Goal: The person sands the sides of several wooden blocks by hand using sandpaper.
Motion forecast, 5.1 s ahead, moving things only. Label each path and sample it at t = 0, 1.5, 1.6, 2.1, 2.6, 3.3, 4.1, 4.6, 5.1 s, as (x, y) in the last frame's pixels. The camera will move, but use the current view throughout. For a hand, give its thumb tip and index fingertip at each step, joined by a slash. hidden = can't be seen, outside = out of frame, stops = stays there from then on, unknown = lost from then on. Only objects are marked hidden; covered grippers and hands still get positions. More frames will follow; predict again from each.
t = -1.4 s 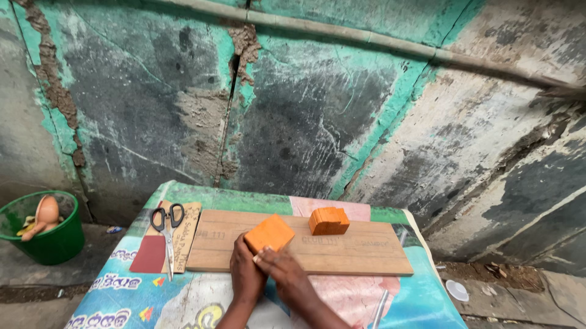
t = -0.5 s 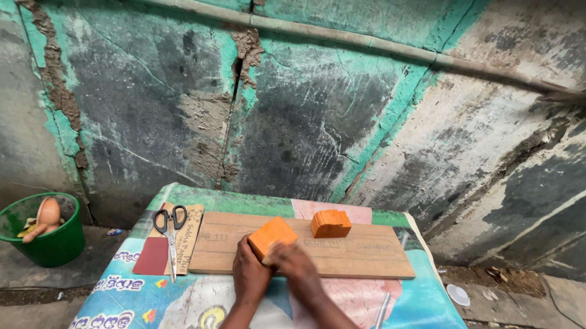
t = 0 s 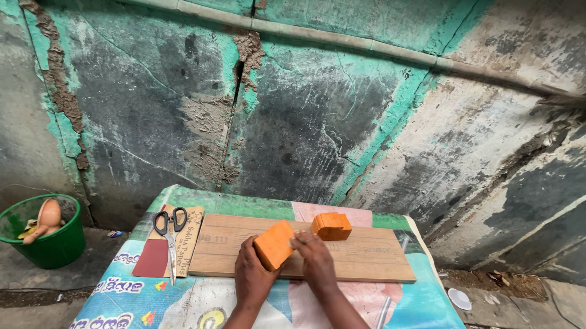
orange wooden block: (275, 244) (288, 242) (282, 248) stops
small folded piece of sandpaper: (295, 240) (268, 248) (268, 249) (270, 257) (276, 263) (309, 241) (284, 261) (300, 249) (301, 243)
left hand: (282, 262)/(254, 237) (278, 263)/(265, 239) (276, 262)/(266, 239) (275, 257)/(261, 237) stops
right hand: (303, 252)/(290, 243) (283, 261)/(269, 249) (286, 254)/(278, 243) (283, 271)/(270, 256) (290, 276)/(274, 262) (315, 247)/(309, 238) (285, 270)/(282, 266) (298, 256)/(296, 244) (298, 257)/(294, 251)

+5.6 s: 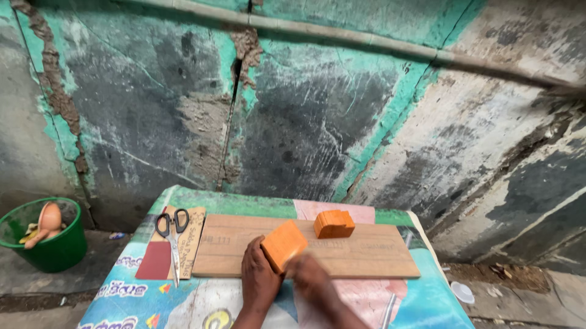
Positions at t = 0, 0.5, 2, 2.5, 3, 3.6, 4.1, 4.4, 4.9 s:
orange wooden block: (284, 245) (285, 246) (287, 248) (286, 249) (293, 242) (296, 243) (297, 241) (296, 241) (285, 238)
small folded piece of sandpaper: (296, 255) (288, 267) (304, 238) (294, 239) (283, 240) (281, 238) (279, 238) (278, 240) hidden
left hand: (286, 261)/(261, 238) (289, 262)/(263, 238) (276, 263)/(269, 240) (277, 264)/(270, 242) (282, 261)/(275, 242) (284, 263)/(275, 244) (285, 265)/(274, 242) (284, 264)/(273, 241) (276, 259)/(263, 236)
right hand: (291, 275)/(288, 272) (298, 273)/(291, 271) (302, 250)/(299, 246) (293, 254)/(290, 251) (280, 260)/(277, 246) (279, 262)/(277, 247) (280, 262)/(276, 245) (281, 263)/(277, 246) (281, 271)/(273, 254)

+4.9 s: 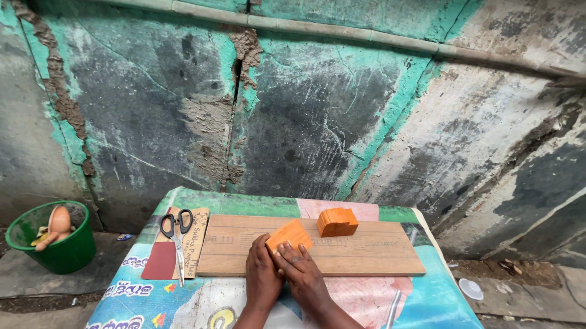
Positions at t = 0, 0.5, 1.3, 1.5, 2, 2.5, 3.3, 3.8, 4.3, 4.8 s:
left hand: (280, 260)/(266, 236) (277, 254)/(260, 238) (288, 261)/(275, 238) (286, 265)/(277, 240) (285, 266)/(277, 240) (285, 265)/(275, 241) (284, 266)/(277, 239) (284, 265)/(278, 240) (284, 263)/(270, 236) (281, 263)/(263, 236)
right hand: (285, 271)/(276, 254) (284, 279)/(273, 262) (291, 263)/(282, 248) (305, 253)/(300, 235) (293, 258)/(289, 242) (290, 263)/(283, 248) (301, 251)/(294, 238) (291, 260)/(285, 246) (288, 269)/(278, 256) (285, 274)/(275, 260)

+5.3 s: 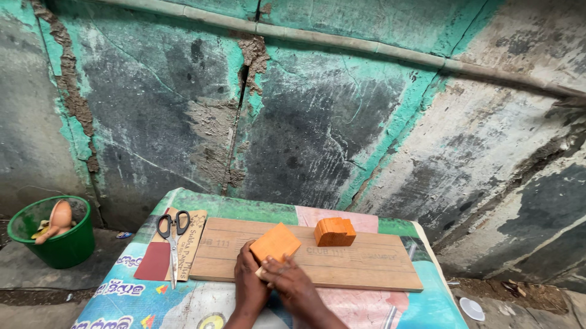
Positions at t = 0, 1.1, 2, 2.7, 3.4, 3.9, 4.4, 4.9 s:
orange wooden block: (275, 245) (274, 245) (276, 248) (271, 243) (264, 250) (261, 247) (259, 244) (275, 249)
small folded piece of sandpaper: (260, 272) (262, 270) (314, 245) (291, 258) (302, 243) (299, 243) (270, 266) (300, 242)
left hand: (275, 262)/(252, 240) (278, 265)/(250, 240) (285, 269)/(254, 238) (286, 276)/(285, 255) (279, 264)/(245, 239) (277, 260)/(242, 236) (257, 251)/(245, 236) (277, 266)/(260, 237)
right hand: (276, 282)/(263, 272) (281, 279)/(268, 271) (310, 245)/(308, 240) (286, 261)/(294, 248) (302, 249)/(304, 243) (300, 249)/(302, 243) (278, 277)/(271, 266) (304, 248)/(305, 238)

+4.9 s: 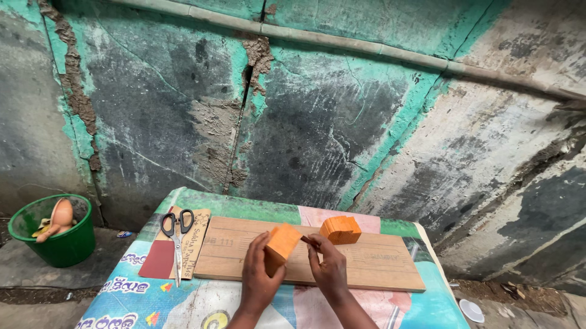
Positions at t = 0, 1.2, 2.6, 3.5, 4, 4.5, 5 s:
orange wooden block: (281, 246) (283, 245) (284, 249) (286, 250) (291, 254) (287, 253) (288, 248)
small folded piece of sandpaper: (306, 239) (291, 248) (303, 240) (306, 237) (307, 235) (301, 240) (285, 253)
left hand: (283, 263)/(266, 234) (283, 263)/(270, 237) (280, 269)/(275, 242) (283, 269)/(279, 245) stops
right hand: (310, 245)/(311, 236) (294, 269)/(285, 261) (308, 253)/(301, 245) (295, 263)/(287, 255) (314, 247)/(305, 238) (301, 253)/(296, 246) (288, 268)/(282, 262)

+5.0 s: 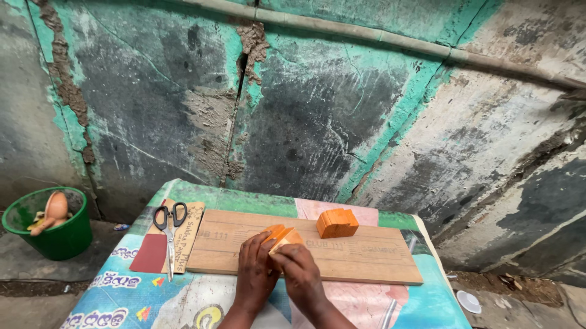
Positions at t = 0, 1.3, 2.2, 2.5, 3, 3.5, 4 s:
small folded piece of sandpaper: (279, 247) hidden (297, 237) (300, 235) (296, 238) (287, 244) (278, 252)
left hand: (278, 265)/(274, 239) (278, 261)/(270, 237) (276, 263)/(267, 234) (275, 262)/(266, 233) (274, 260)/(263, 231) (274, 259)/(263, 232) (280, 260)/(268, 235)
right hand: (282, 261)/(276, 255) (287, 255)/(278, 253) (298, 250)/(292, 245) (304, 247)/(296, 241) (293, 250)/(288, 246) (288, 257)/(283, 253) (282, 267)/(275, 263)

